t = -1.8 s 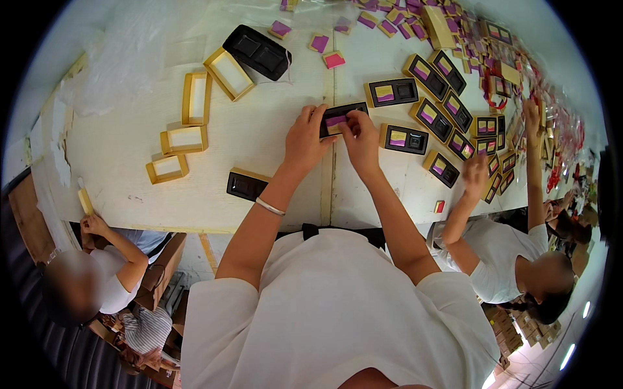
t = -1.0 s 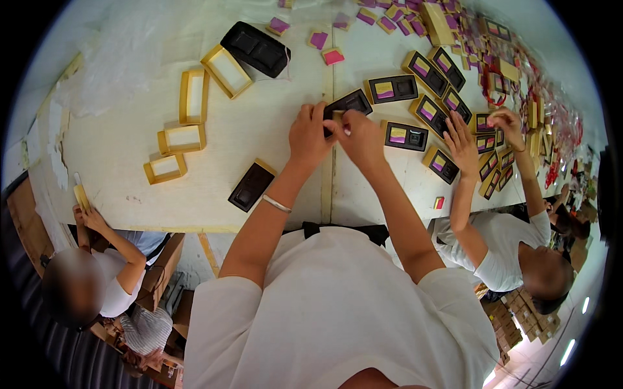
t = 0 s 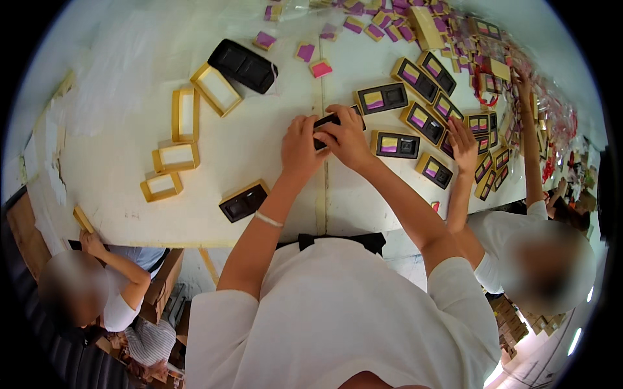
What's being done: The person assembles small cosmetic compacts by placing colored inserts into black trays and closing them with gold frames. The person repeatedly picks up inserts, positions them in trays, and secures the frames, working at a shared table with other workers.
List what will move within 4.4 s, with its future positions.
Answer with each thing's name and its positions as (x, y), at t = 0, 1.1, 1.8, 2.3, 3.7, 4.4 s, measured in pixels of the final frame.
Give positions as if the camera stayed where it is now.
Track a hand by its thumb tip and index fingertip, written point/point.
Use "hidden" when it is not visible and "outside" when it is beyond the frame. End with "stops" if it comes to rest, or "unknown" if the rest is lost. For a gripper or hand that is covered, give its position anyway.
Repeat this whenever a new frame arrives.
gold box with black tray: (244, 201) (363, 171) (407, 136) stops
purple and gold insert: hidden (351, 171) (379, 146) (400, 128) stops
gold box frame: (216, 89) (216, 89) (216, 89) (257, 149) (287, 180) (287, 173)
black plastic tray: hidden hidden hidden (255, 60) (288, 176) (287, 170)
left hand: (328, 148)/(313, 116) (344, 183)/(345, 157) (307, 139)/(293, 121) (289, 170)/(281, 156) (271, 190)/(278, 163) (269, 190)/(275, 160)
right hand: (321, 132)/(323, 126) (355, 180)/(355, 173) (379, 142)/(379, 137) (270, 95)/(270, 85) (305, 172)/(310, 168) (308, 185)/(300, 171)

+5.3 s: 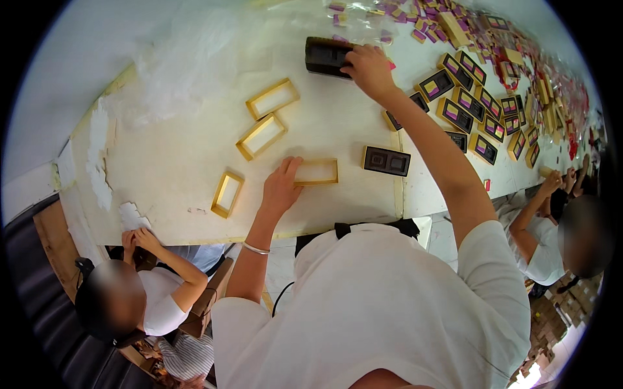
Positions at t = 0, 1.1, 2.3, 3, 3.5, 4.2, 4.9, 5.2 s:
gold box frame: (314, 172) (322, 166) (314, 166) (335, 168) (373, 164) (380, 163) stops
black plastic tray: (331, 55) (327, 163) (318, 164) (325, 167) (361, 162) (380, 163) stops
left hand: (300, 187)/(300, 161) (316, 180)/(315, 152) (308, 181)/(313, 150) (312, 181)/(316, 150) (353, 177)/(358, 145) (584, 297)/(573, 290) (589, 261)/(590, 260) (552, 196)/(552, 192)
right hand: (343, 67)/(350, 63) (341, 161)/(349, 156) (348, 175)/(333, 164) (344, 172)/(345, 149) (380, 168)/(382, 148) (476, 170)/(487, 160) (506, 152)/(516, 151) (527, 151)/(531, 152)

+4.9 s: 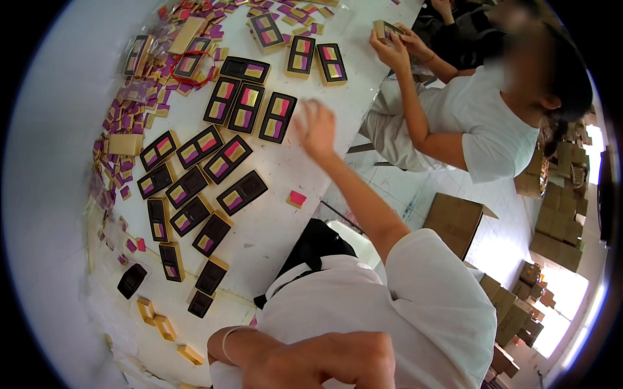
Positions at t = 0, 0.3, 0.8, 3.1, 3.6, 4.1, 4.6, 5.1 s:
gold box with black tray: (331, 63) (337, 65) (335, 77) (329, 72) hidden hidden hidden hidden
gold box with black tray: (244, 69) (244, 69) (244, 69) (244, 69) (244, 69) (267, 65) (261, 63) (261, 63)
pink and gold insert: (249, 97) (249, 97) (249, 97) (249, 97) (249, 97) (249, 97) (248, 101) (262, 99)
left hand: outside (339, 163)/(342, 144) (330, 123)/(335, 99) (310, 93)/(304, 80) (270, 156)/(256, 138) (261, 119)/(245, 97) (261, 130)/(251, 111) (259, 137)/(251, 121)
right hand: (296, 116)/(307, 96) (334, 61)/(343, 51) (344, 109)/(337, 93) (328, 83)/(332, 64) (287, 97)/(287, 82) (269, 73)/(278, 59) (260, 108)/(254, 93) (270, 95)/(274, 93)

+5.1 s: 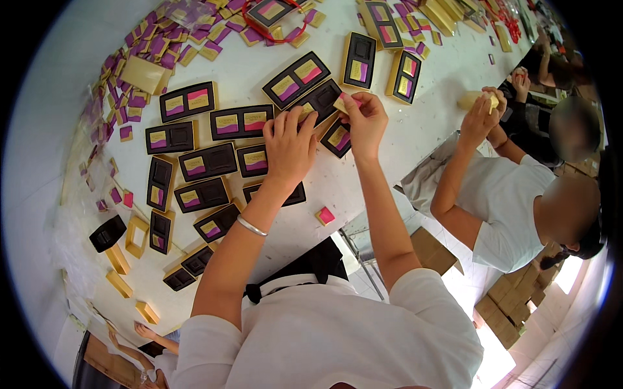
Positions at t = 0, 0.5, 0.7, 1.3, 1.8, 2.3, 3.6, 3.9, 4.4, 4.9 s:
gold box with black tray: (316, 103) (315, 105) (319, 104) (320, 103) (322, 104) (334, 101) stops
gold box with black tray: (342, 134) (342, 134) (342, 134) (342, 134) (342, 134) (354, 123) (371, 118) stops
gold box with black tray: (263, 159) (263, 159) (263, 159) (263, 159) (263, 159) (263, 159) (269, 150) (275, 149) stops
pink and gold insert: (344, 103) (337, 98) (326, 100) (330, 98) (337, 97) (345, 96) stops
pink and gold insert: (282, 150) (282, 150) (282, 150) (282, 150) (282, 150) (282, 150) (279, 151) (308, 146) (288, 142) (288, 146)
left hand: (313, 136)/(314, 115) (313, 132)/(315, 112) (315, 133)/(318, 113) (315, 132)/(318, 111) (315, 133)/(320, 108) (341, 158)/(343, 136) (285, 180)/(265, 155) (288, 179)/(268, 156) (292, 178)/(272, 154) (280, 170)/(262, 145)
right hand: (347, 96)/(352, 96) (341, 106)/(339, 95) (327, 111)/(326, 100) (323, 103)/(328, 90) (326, 104)/(327, 94) (361, 129)/(367, 114) (288, 160)/(281, 144) (305, 149)/(303, 130) (290, 144)/(296, 134) (285, 138)/(288, 125)

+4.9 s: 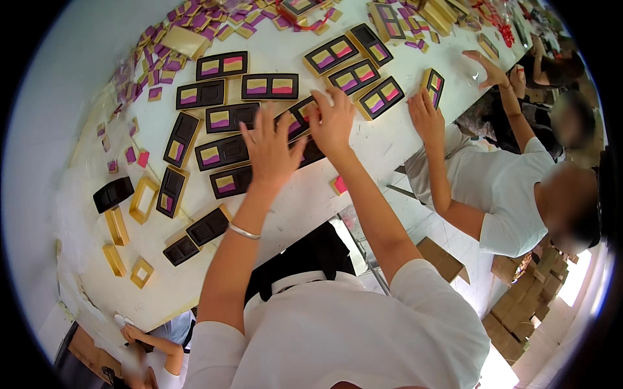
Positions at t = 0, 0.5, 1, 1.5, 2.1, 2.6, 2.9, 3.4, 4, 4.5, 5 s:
gold box with black tray: (371, 45) (371, 45) (371, 45) (371, 45) (371, 45) (371, 45) (371, 45) (371, 45) (385, 32) (375, 37) (372, 35)
gold box with black tray: (331, 54) (341, 49) (346, 33) stops
gold box with black tray: (299, 117) (310, 109) stops
gold box with black tray: (270, 87) (297, 77) (285, 77) stops
gold box with black tray: (222, 65) (222, 65) (222, 65) (238, 62) (252, 65) (251, 65) (256, 63) (253, 64) (253, 64) (249, 61) (249, 61)
pink and gold insert: (233, 63) (233, 63) (233, 63) (247, 58) (258, 56) (260, 57) (265, 36) (255, 55) stops
left hand: (300, 136)/(286, 111) (307, 111)/(292, 87) (268, 145)/(253, 123) (229, 83)/(223, 58) (247, 85)/(235, 64) (249, 85)/(236, 63) (248, 85)/(235, 64) (247, 86)/(235, 65) (245, 85)/(231, 63) (328, 83)/(321, 56) (364, 79)/(362, 54)
right hand: (307, 107)/(310, 95) (325, 75)/(330, 55) (326, 76)/(329, 56) (258, 68)/(251, 53) (276, 67)/(263, 53) (276, 65)/(267, 56) (273, 40)/(276, 37) (263, 59)/(272, 60) (380, 44)/(392, 41) (364, 44)/(379, 55) outside

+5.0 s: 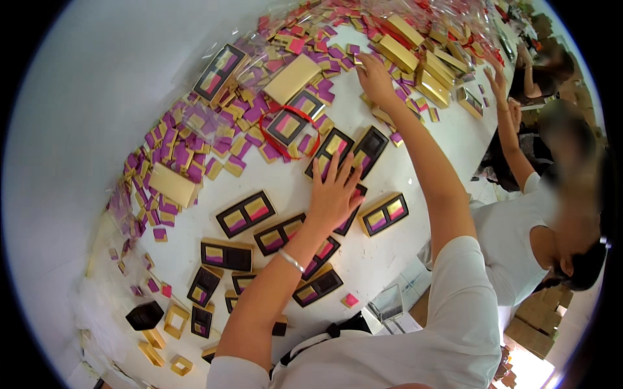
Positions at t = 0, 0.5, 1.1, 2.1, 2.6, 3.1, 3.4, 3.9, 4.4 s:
gold box with black tray: (368, 152) (368, 152) (368, 152) (363, 152) (379, 155) (380, 158) stops
pink and gold insert: (349, 300) (349, 300) (349, 300) (349, 300) (349, 300) (348, 297) (343, 326) (331, 272) (329, 266)
pink and gold insert: hidden (339, 21) (387, 148) (374, 146) hidden hidden hidden (388, 158) (388, 158)
left hand: (363, 197)/(359, 168) (368, 206)/(366, 177) (357, 197)/(355, 172) (345, 188)/(343, 168) (268, 339)/(261, 332) (324, 318)/(318, 307) (338, 327)/(334, 315) (315, 294)/(306, 281) (319, 292)/(309, 278)
right hand: (357, 67)/(357, 56) (337, 23)/(344, 18) (391, 155)/(386, 145) (379, 138)/(384, 133) (359, 174)/(369, 148) (348, 294)/(352, 279) (353, 315)/(342, 308) (329, 261)/(329, 256) (322, 259)/(329, 239)

